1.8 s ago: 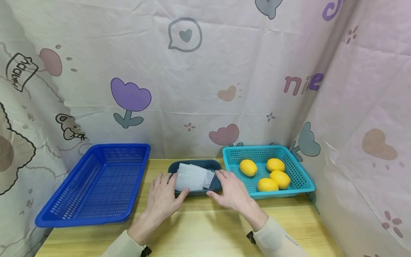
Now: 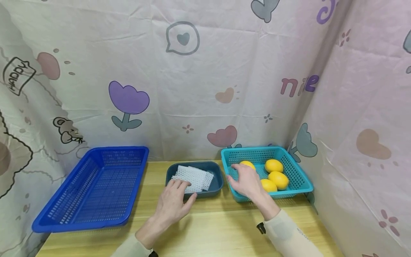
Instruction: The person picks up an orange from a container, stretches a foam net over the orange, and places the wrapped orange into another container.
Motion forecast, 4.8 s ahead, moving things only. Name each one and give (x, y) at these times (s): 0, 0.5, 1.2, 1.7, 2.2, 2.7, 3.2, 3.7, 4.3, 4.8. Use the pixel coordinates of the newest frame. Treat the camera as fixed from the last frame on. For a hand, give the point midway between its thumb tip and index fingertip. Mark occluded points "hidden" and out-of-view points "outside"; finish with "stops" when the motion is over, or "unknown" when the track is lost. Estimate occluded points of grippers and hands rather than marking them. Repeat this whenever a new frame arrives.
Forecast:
left hand: (188, 192) (197, 194) (213, 196) (222, 195) (230, 197) (234, 199) stops
right hand: (226, 172) (231, 169) (237, 165) (240, 166) (242, 166) (242, 166) (241, 167) (241, 169) stops

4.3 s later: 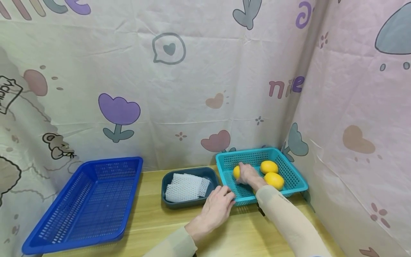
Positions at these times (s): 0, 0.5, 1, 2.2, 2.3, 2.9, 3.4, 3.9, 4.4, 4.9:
yellow-orange citrus fruit: (240, 173) (240, 173) (240, 173) (232, 169) (231, 169) (225, 174) (217, 178) (208, 185) (201, 193) (198, 200)
left hand: (231, 202) (231, 203) (231, 202) (221, 195) (219, 194) (209, 190) (199, 186) (193, 188) (189, 193) (188, 200)
right hand: (235, 175) (235, 175) (235, 174) (227, 171) (226, 171) (217, 176) (209, 181) (199, 188) (193, 196) (189, 204)

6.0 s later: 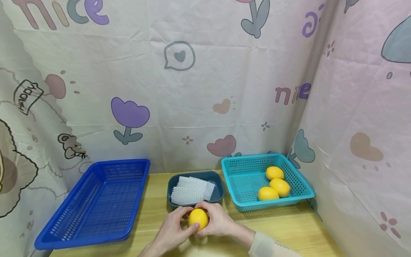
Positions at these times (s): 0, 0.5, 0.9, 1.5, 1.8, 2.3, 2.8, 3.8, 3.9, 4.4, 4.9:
left hand: (193, 221) (193, 225) (193, 226) (192, 225) (190, 214) (185, 199) (182, 196) (175, 196) (175, 197) (174, 200) (173, 200)

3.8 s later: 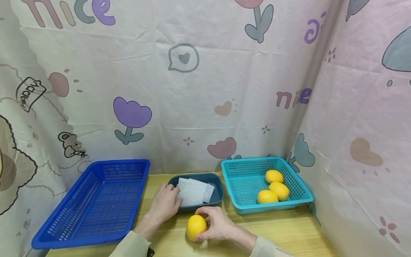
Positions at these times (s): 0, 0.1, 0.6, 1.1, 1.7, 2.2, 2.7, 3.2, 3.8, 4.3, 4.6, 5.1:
white foam net sleeve: (189, 196) (189, 196) (189, 196) (189, 196) (190, 194) (192, 193) (195, 191) (196, 188) (197, 187) (197, 189) (192, 197) (190, 198)
left hand: (175, 198) (175, 198) (174, 202) (173, 201) (174, 199) (175, 200) (179, 202) (182, 199) (185, 201) (190, 206) stops
right hand: (190, 231) (190, 231) (190, 231) (190, 231) (190, 229) (190, 229) (190, 227) (192, 217) (195, 207) (196, 201) (198, 197) (200, 198)

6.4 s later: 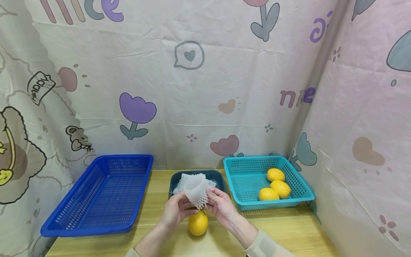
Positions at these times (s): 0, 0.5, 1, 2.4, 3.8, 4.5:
white foam net sleeve: (197, 191) (199, 191) (200, 197) (201, 201) (199, 217) (199, 222)
left hand: (187, 194) (190, 197) (192, 201) (187, 196) (185, 214) (185, 220)
right hand: (202, 193) (202, 194) (203, 194) (202, 195) (203, 212) (202, 216)

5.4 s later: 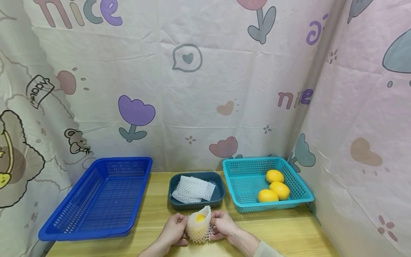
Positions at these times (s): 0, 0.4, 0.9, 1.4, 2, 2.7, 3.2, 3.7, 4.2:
yellow-orange citrus fruit: (198, 226) (199, 225) (197, 221) (199, 217) (193, 218) (190, 217) (195, 214) (195, 209) (192, 209)
white foam net sleeve: (199, 226) (199, 224) (198, 219) (199, 218) (194, 220) (192, 219) (195, 217) (195, 211) (193, 211)
left hand: (183, 223) (184, 221) (185, 219) (184, 217) (183, 216) (183, 214) (182, 211) (192, 211) (191, 212)
right hand: (203, 223) (202, 221) (201, 219) (199, 219) (199, 216) (199, 217) (198, 217) stops

